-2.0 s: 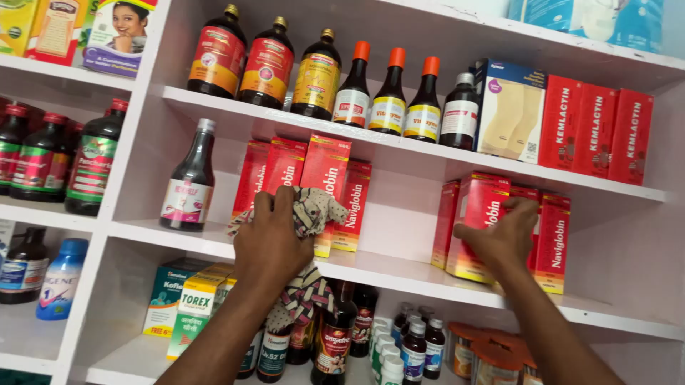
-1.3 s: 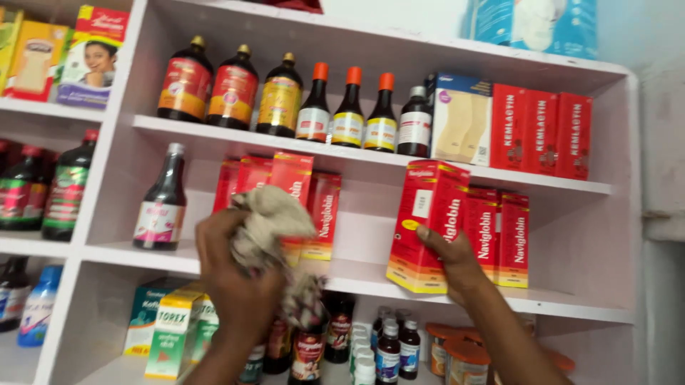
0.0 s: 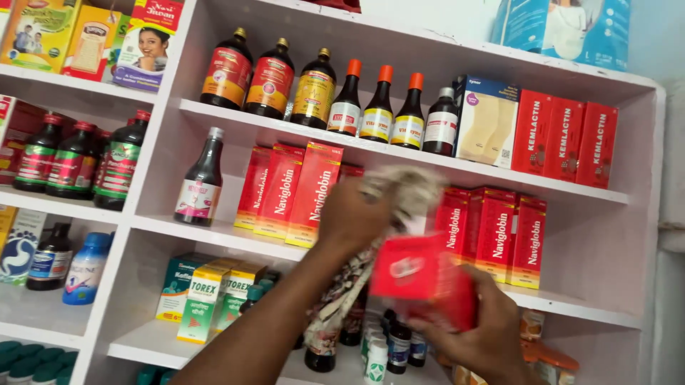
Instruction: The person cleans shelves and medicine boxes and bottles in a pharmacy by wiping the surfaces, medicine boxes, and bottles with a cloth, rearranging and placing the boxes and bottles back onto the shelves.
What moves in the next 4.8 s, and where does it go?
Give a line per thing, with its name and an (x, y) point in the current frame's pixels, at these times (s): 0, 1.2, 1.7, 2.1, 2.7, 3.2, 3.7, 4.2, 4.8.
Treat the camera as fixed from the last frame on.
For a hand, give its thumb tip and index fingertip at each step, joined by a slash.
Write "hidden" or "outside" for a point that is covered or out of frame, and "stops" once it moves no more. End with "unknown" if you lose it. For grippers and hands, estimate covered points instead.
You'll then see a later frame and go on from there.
patterned cleaning cloth: (387, 219) (277, 290) (279, 292) (338, 258) (390, 225) (388, 232) (387, 225) (465, 250) (276, 184)
red Naviglobin box: (425, 280) (342, 197) stops
red Naviglobin box: (493, 235) (493, 235) (493, 235) (493, 235) (493, 235) (484, 232) (488, 226) (448, 312) (359, 201)
left hand: (400, 183)/(389, 197) (257, 258)/(268, 250) (252, 251)/(258, 247) (348, 216)/(333, 205) (389, 233)/(383, 201) (387, 236)/(378, 208) (384, 214)/(369, 193) (463, 227)/(454, 202) (263, 173)/(250, 170)
right hand: (414, 323)/(459, 269) (344, 223)/(364, 238) (336, 226)/(370, 210) (343, 260)/(344, 233) (468, 231)/(489, 224) (461, 247)/(505, 219) (455, 252)/(479, 236) (428, 331)/(469, 289) (331, 220)/(393, 205)

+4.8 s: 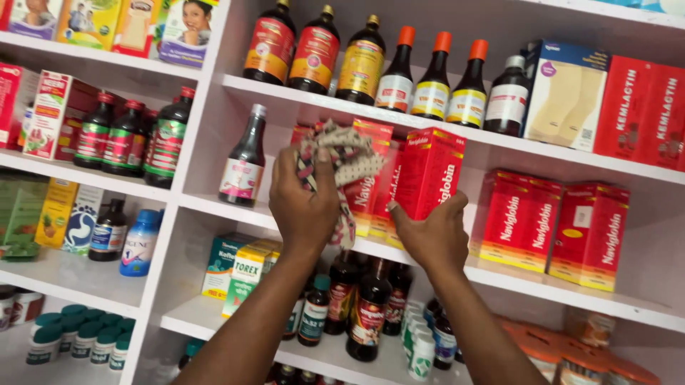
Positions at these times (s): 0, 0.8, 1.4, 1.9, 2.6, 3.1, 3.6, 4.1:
patterned cleaning cloth: (337, 166) (346, 196) (353, 196) (348, 194) (466, 273) (495, 218) (596, 350) (578, 310)
red Naviglobin box: (428, 187) (399, 187) stops
red Naviglobin box: (591, 235) (591, 235) (595, 235) (608, 232) (626, 354) (550, 342) outside (538, 384)
left hand: (325, 153)/(310, 149) (356, 214)/(329, 178) (359, 219)/(333, 178) (356, 213)/(327, 175) (462, 265)/(454, 261) (509, 235)/(465, 185) (573, 368)/(599, 329) (562, 327)/(571, 294)
right hand: (389, 206)/(459, 192) (363, 224)/(420, 184) (567, 250)/(653, 252) (595, 252)/(618, 246) (566, 342)/(538, 310) (479, 361)/(532, 326) (475, 384)/(528, 367) outside/(530, 365)

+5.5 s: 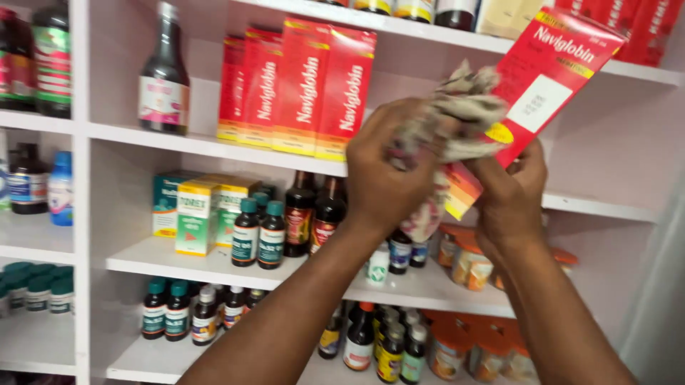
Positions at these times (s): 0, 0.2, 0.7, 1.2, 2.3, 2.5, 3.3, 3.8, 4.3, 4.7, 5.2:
patterned cleaning cloth: (447, 128) (319, 99) (271, 62) (263, 85) (263, 85) (258, 88) (440, 127) (428, 130) (431, 132) (435, 131) (433, 92)
red Naviglobin box: (530, 107) (495, 109) (393, 110) (381, 109) (374, 102) stops
red Naviglobin box: (458, 128) (458, 128) (458, 128) (458, 128) (458, 128) (458, 128) (458, 128) (458, 128) (456, 117) (450, 119) (448, 118)
left hand: (438, 119)/(415, 102) (295, 81)/(300, 81) (272, 53)/(244, 44) (259, 60)/(245, 67) (262, 65)/(251, 76) (258, 64)/(250, 72) (444, 118)/(425, 106) (426, 123)/(409, 110) (428, 128)/(412, 114) (442, 129)/(421, 107) (436, 87)/(420, 66)
right hand: (472, 143)/(491, 115) (451, 136)/(491, 114) (363, 128)/(440, 115) (370, 143)/(396, 116) (434, 85)/(445, 88) (438, 119)/(477, 111) (456, 134)/(494, 115) (467, 122)/(482, 115) (467, 122)/(487, 89) (444, 124)/(471, 108) (467, 105)/(462, 98)

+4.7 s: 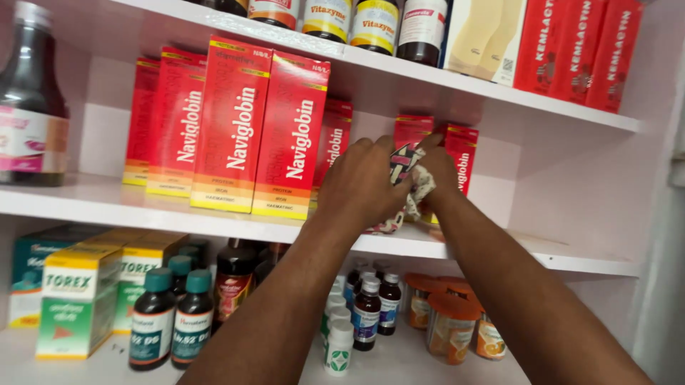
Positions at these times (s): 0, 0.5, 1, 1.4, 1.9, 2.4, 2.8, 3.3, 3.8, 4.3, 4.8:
patterned cleaning cloth: (407, 180) (410, 138) (413, 126) (415, 217) (406, 219) (525, 246) (515, 230) (566, 190) (559, 230) (577, 251) (519, 228)
red Naviglobin box: (412, 160) (422, 160) (456, 156) (625, 148) (677, 174) (661, 168) outside outside outside outside (672, 168)
left hand: (415, 178)/(388, 152) (413, 132)/(393, 107) (411, 122)/(390, 88) (428, 217)/(397, 227) (444, 211)/(418, 221) (557, 233)/(543, 230) (531, 230)/(519, 236) (587, 169)/(584, 169) (562, 232)/(565, 232) (567, 244)/(589, 247) (530, 225)/(535, 223)
right hand: (406, 165)/(433, 149) (435, 147)/(427, 140) (415, 192)/(434, 151) (576, 187)/(572, 152) (630, 203)/(634, 174) (621, 207)/(623, 170) (652, 211)/(643, 168) outside outside outside/(672, 162) (595, 189)/(676, 171)

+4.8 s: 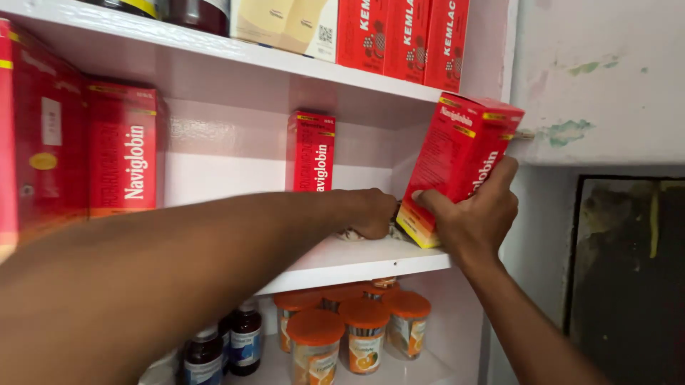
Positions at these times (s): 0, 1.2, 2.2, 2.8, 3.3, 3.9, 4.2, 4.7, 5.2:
patterned cleaning cloth: (369, 232) (251, 232) hidden outside outside outside outside outside outside
red Naviglobin box: (458, 171) (436, 181) (38, 199) (9, 175) (25, 175) (17, 176) (17, 176) (17, 176) hidden
red Naviglobin box: (310, 160) (310, 160) (310, 160) (310, 160) (310, 160) (299, 179) (278, 176) (230, 178) (74, 173)
left hand: (376, 230)/(386, 224) (251, 231)/(247, 224) unknown
right hand: (419, 189)/(481, 165) (408, 203)/(467, 179) (110, 214)/(238, 162) (67, 250)/(158, 175) (77, 237)/(153, 178) (278, 191)/(346, 147) (255, 205)/(324, 168) (228, 224)/(271, 184) outside/(99, 177)

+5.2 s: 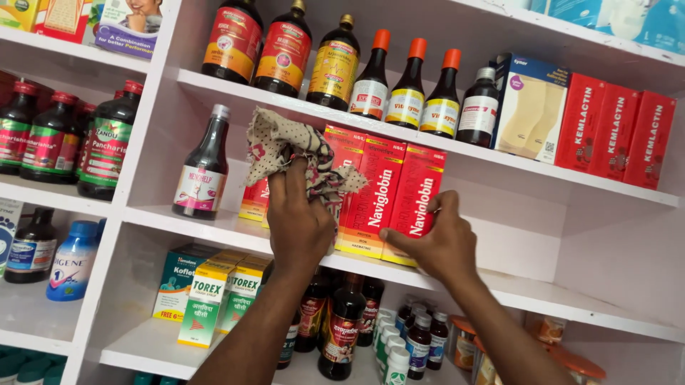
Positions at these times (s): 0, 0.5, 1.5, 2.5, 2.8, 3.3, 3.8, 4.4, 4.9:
patterned cleaning cloth: (300, 158) (311, 161) (475, 260) (512, 279) (530, 272) (683, 323) (478, 270) (589, 242) (516, 275)
left hand: (312, 203)/(303, 158) (323, 197)/(314, 162) (464, 254)/(463, 238) (514, 231)/(514, 212) (507, 223)/(512, 217) (504, 220)/(506, 220) (497, 204)/(500, 198) (533, 225)/(531, 217) (542, 264)/(524, 276)
right hand: (384, 236)/(432, 210) (422, 260)/(449, 210) (469, 260)/(467, 260) (466, 245)/(448, 231) (536, 280)/(536, 280) (635, 310)/(667, 318) (498, 274)/(495, 270) (599, 223)/(580, 242) outside/(670, 249)

